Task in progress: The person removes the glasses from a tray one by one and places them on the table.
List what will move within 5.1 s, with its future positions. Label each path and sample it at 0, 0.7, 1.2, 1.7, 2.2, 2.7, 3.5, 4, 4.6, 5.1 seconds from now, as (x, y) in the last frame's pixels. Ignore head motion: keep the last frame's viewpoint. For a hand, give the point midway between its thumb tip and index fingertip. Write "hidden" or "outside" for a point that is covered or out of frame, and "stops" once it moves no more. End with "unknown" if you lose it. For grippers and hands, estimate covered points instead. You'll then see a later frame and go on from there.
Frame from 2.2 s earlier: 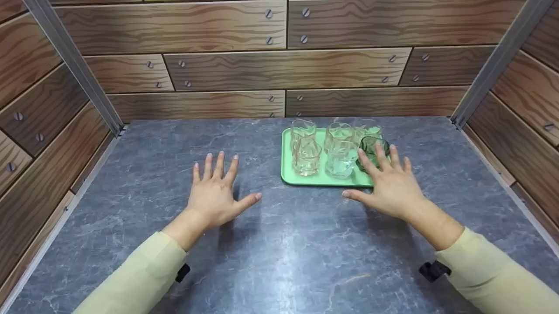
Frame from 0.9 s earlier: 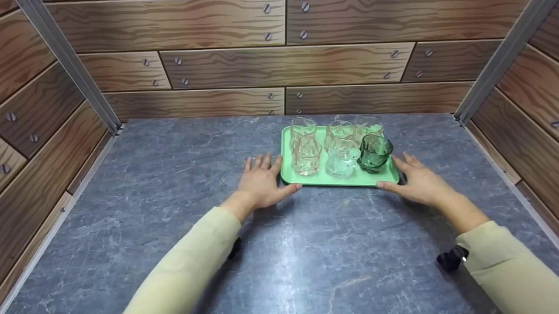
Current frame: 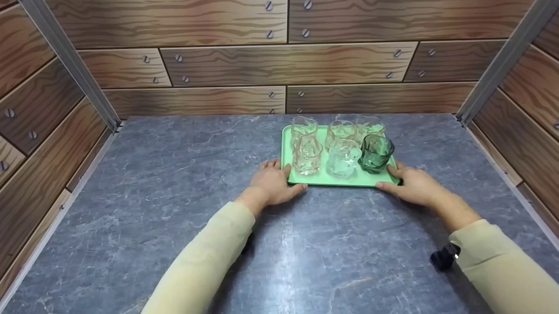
green plastic tray: (339, 156) (337, 159) (333, 166) (330, 173) (326, 183) (322, 191) (319, 195) stops
pink tinted glass: (307, 156) (305, 160) (301, 167) (297, 175) (291, 184) (287, 193) (283, 198) stops
pink tinted glass: (304, 131) (302, 133) (298, 140) (295, 146) (289, 155) (284, 163) (281, 167) stops
clear glass: (343, 159) (342, 163) (339, 169) (336, 178) (331, 188) (327, 197) (325, 202) stops
pink tinted glass: (341, 133) (339, 136) (336, 143) (333, 149) (329, 158) (326, 165) (324, 170) stops
pink tinted glass: (370, 129) (369, 133) (367, 139) (364, 145) (361, 154) (357, 161) stops
dark green glass: (376, 154) (375, 157) (373, 164) (370, 172) (367, 181) (364, 189) (362, 194) stops
left hand: (306, 177) (301, 181) (297, 188) (291, 197) (286, 207) (280, 218) (277, 224) (279, 204) (292, 194) (294, 194)
right hand: (388, 177) (386, 181) (384, 189) (383, 197) (381, 207) (379, 216) (378, 221) stops

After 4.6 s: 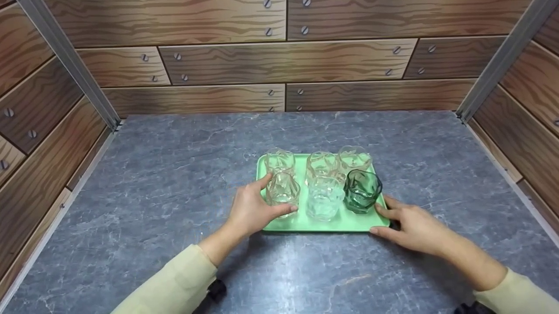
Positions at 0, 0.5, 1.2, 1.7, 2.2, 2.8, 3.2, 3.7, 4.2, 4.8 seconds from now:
pink tinted glass: (283, 194) (283, 194) (283, 195) (276, 196) (242, 165) (235, 138) (236, 139) (236, 144) stops
left hand: (291, 192) (293, 191) (294, 191) (286, 190) (254, 162) (245, 135) (245, 137) (246, 141) stops

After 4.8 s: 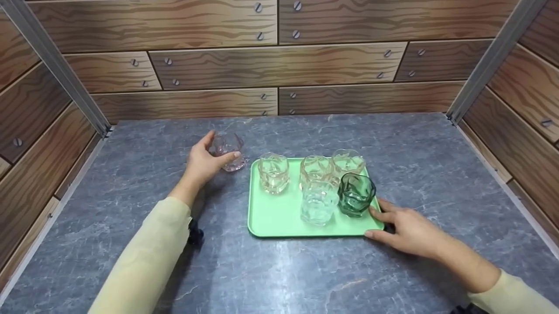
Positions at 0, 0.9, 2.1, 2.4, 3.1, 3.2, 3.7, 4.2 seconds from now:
pink tinted glass: (273, 174) (273, 174) (275, 174) (275, 170) (246, 145) (235, 139) (189, 128) (180, 136)
left hand: (236, 147) (285, 165) (287, 167) (287, 162) (258, 136) (249, 132) (202, 119) (190, 128)

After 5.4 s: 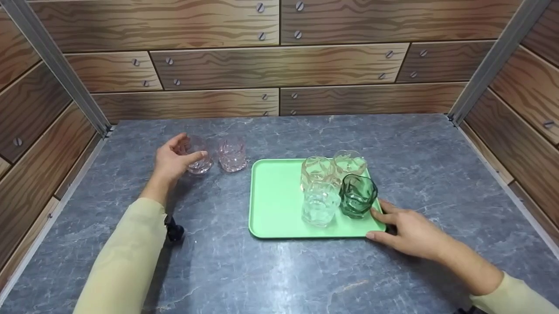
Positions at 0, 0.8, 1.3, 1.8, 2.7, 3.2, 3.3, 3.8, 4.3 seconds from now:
left hand: (206, 148) (208, 150) (196, 141) (232, 144) (323, 194) (330, 199) stops

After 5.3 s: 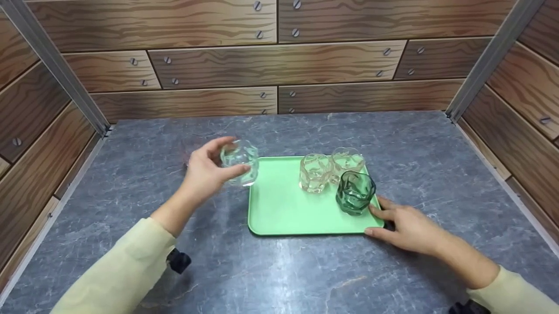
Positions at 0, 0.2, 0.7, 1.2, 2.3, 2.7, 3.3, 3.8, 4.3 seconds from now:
clear glass: (239, 162) (232, 163) (228, 170) (229, 176) (231, 180) stops
left hand: (252, 158) (243, 157) (239, 164) (240, 170) (242, 174) (241, 175) (241, 175) (244, 157) (304, 152)

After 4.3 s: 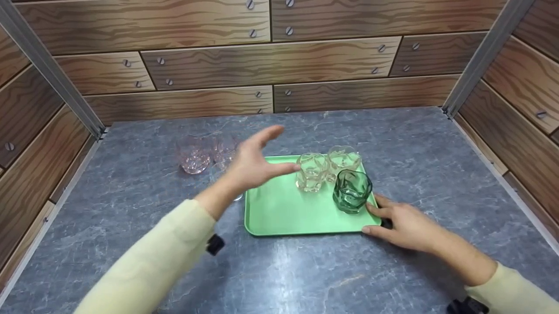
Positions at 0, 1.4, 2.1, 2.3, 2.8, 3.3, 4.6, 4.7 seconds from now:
pink tinted glass: (312, 172) (313, 173) (314, 174) (313, 172) (300, 155) (269, 140) (181, 163) (180, 166)
left hand: (299, 151) (327, 167) (327, 168) (326, 166) (315, 150) (284, 133) (197, 156) (196, 159)

